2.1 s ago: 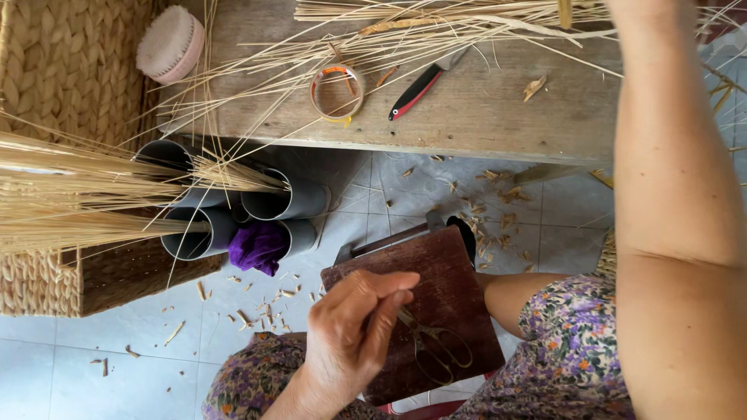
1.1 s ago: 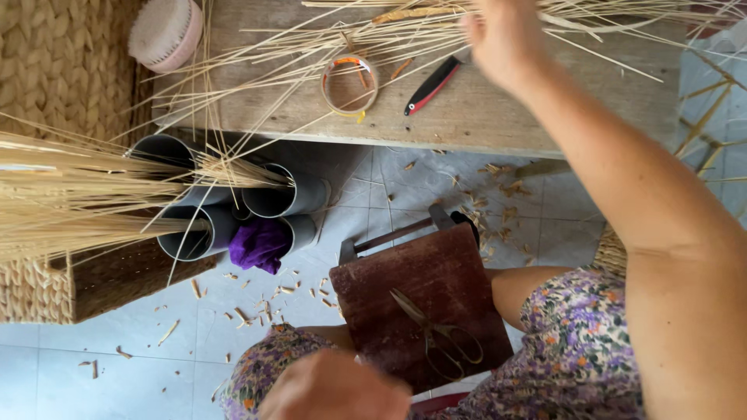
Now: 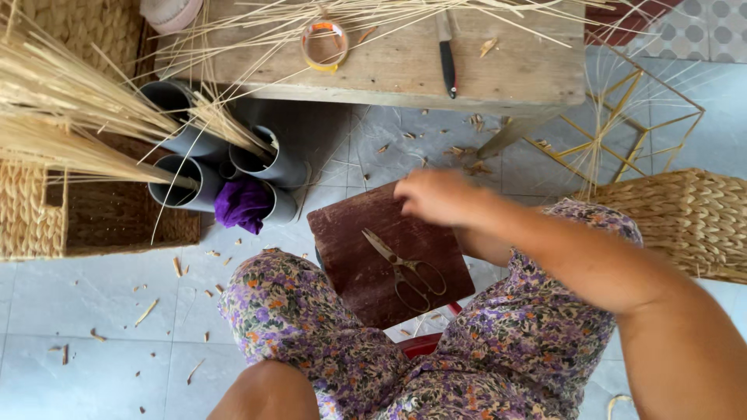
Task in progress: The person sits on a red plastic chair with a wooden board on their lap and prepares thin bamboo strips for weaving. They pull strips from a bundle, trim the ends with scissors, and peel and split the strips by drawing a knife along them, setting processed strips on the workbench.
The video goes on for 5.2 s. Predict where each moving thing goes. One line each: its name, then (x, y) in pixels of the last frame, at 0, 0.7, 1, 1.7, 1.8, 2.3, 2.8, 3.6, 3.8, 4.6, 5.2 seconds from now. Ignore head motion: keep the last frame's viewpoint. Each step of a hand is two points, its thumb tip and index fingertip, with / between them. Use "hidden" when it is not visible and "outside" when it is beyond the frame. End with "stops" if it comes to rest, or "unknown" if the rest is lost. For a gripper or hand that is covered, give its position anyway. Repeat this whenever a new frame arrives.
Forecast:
metal scissors with brass handles: (402, 265) (397, 269) (420, 229) (528, 58) (521, 56) stops
roll of yellow tape: (324, 44) (324, 44) (324, 44) (324, 44) (324, 44) (298, 26) hidden hidden hidden hidden outside
left hand: outside outside/(214, 401) (130, 364)/(208, 302) (440, 218)/(435, 204) (432, 219)/(432, 211) (406, 247)/(401, 221) (391, 271)/(384, 220) (396, 232)/(390, 226) (387, 234)/(383, 225) (400, 237)/(389, 211) (359, 100)/(358, 79)
right hand: (408, 212)/(403, 195) (384, 270)/(385, 246) (409, 226)/(407, 204) (486, 39)/(486, 15) (421, 46)/(415, 28) (319, 44)/(315, 35) (268, 18)/outside (256, 22)/(260, 17) (228, 24)/(220, 11) (397, 49)/(388, 39) outside

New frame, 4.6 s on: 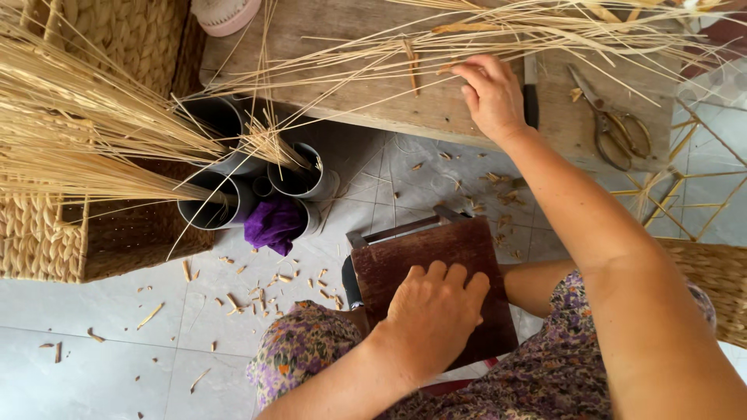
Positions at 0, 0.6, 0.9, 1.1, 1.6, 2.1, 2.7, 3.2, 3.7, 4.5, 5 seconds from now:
knife with black and red handle: (530, 86) (530, 86) (530, 86) (530, 86) (530, 86) (498, 135) (528, 343) outside outside outside outside
single thin bamboo strip: hidden hidden (343, 232) (422, 177) (323, 102) (312, 95) (439, 267) (487, 345) outside outside outside
left hand: (477, 324)/(469, 294) (465, 182)/(471, 161) (470, 185)/(482, 154) (423, 182)/(419, 169) (282, 193)/(286, 184) (269, 227)/(264, 215) (345, 409)/(341, 400) outside outside outside outside
right hand: (470, 85)/(463, 75) (550, 39)/(553, 34) (471, 120)/(473, 116) (484, 117)/(490, 102) (507, 109)/(561, 57) (493, 156)/(496, 130) (518, 347)/(496, 303) outside/(494, 402) outside/(712, 406) outside outside

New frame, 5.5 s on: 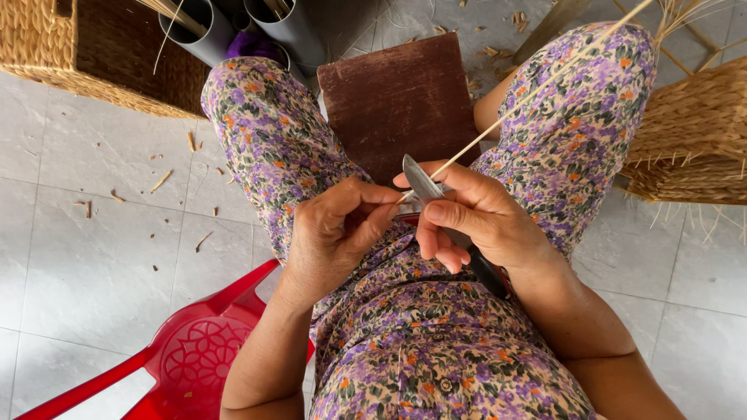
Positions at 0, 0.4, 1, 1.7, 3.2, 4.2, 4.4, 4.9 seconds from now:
knife with black and red handle: (453, 224) (473, 210) (467, 209) (450, 232) (454, 231) (510, 187) (461, 203) (434, 218)
single thin bamboo strip: (523, 103) (522, 104) (523, 92) (519, 71) (571, 5) (438, 4) (431, 5) (485, 85)
left hand: (392, 208)/(390, 198) (381, 221)/(382, 213) (379, 209)/(372, 205) (394, 195)/(393, 194) (377, 201)/(383, 206) (351, 180)/(361, 182) (353, 179)/(362, 182) (387, 203)/(393, 202)
right hand: (433, 204)/(403, 183) (456, 182)/(428, 160) (454, 176)/(427, 153) (424, 198)/(398, 178) (426, 182)/(397, 166) (527, 131)/(507, 100) (476, 173)/(447, 150) (436, 216)/(413, 164)

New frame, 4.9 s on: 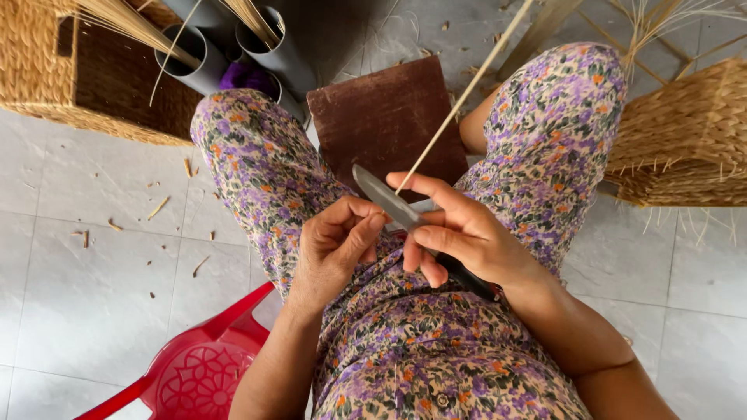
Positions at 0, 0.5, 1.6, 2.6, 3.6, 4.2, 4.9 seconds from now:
knife with black and red handle: (420, 231) (424, 227) (463, 202) (458, 202) (435, 222) (441, 209) (363, 230)
single thin bamboo strip: (460, 103) (467, 132) (460, 139) (471, 150) (480, 145) (466, 138) (365, 111)
left hand: (374, 219)/(381, 218) (369, 237)/(376, 239) (364, 237)/(372, 237) (363, 245)/(371, 250) (374, 236)/(383, 233) (357, 240)/(370, 230) (316, 204)/(339, 211)
right hand: (422, 229)/(398, 180) (427, 222)/(400, 191) (467, 204)/(451, 148) (455, 207)/(434, 163) (431, 222)/(409, 181) (439, 209)/(420, 167) unknown

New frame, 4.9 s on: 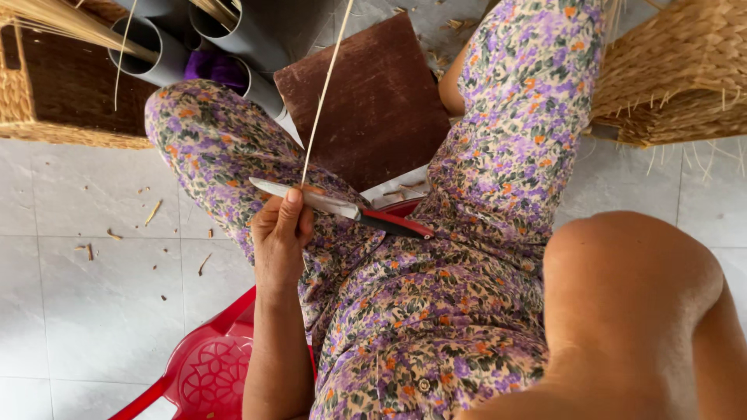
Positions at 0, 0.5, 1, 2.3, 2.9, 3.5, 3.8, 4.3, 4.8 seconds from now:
knife with black and red handle: (343, 210) (347, 209) (351, 204) (390, 201) (410, 175) (392, 208) (397, 204) (409, 203) (390, 221)
single thin bamboo strip: (327, 84) (333, 92) (343, 81) (414, 81) (447, 99) (446, 98) (456, 103) (437, 103) (451, 103)
left hand: (290, 190)/(317, 194) (297, 190)/(324, 195) (306, 186)/(332, 189) (354, 191)/(361, 181) (361, 206)/(364, 197) (363, 201)/(371, 198) (364, 209)/(373, 203) (363, 209)/(368, 199) (365, 210)/(373, 203)

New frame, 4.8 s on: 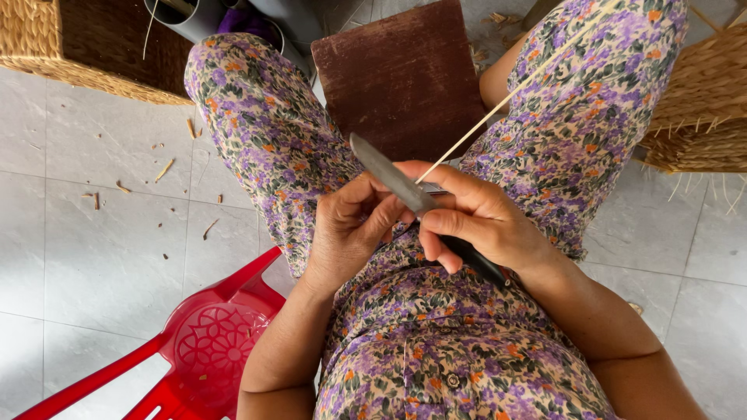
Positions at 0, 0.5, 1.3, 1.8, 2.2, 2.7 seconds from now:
knife with black and red handle: (426, 210) (433, 210) (428, 215) (426, 219) (483, 169) (439, 221)
single thin bamboo strip: (511, 96) (510, 97) (514, 111) (510, 118) (511, 135) (516, 117)
left hand: (399, 196)/(407, 190) (400, 202)/(409, 191) (402, 224)/(411, 214) (400, 236)/(408, 220) (391, 253)/(404, 236) (403, 220)/(413, 211)
right hand: (429, 212)/(398, 164) (436, 214)/(405, 164) (434, 222)/(409, 201) (434, 225)/(414, 222) (469, 192)/(444, 186) (445, 235)/(422, 167)

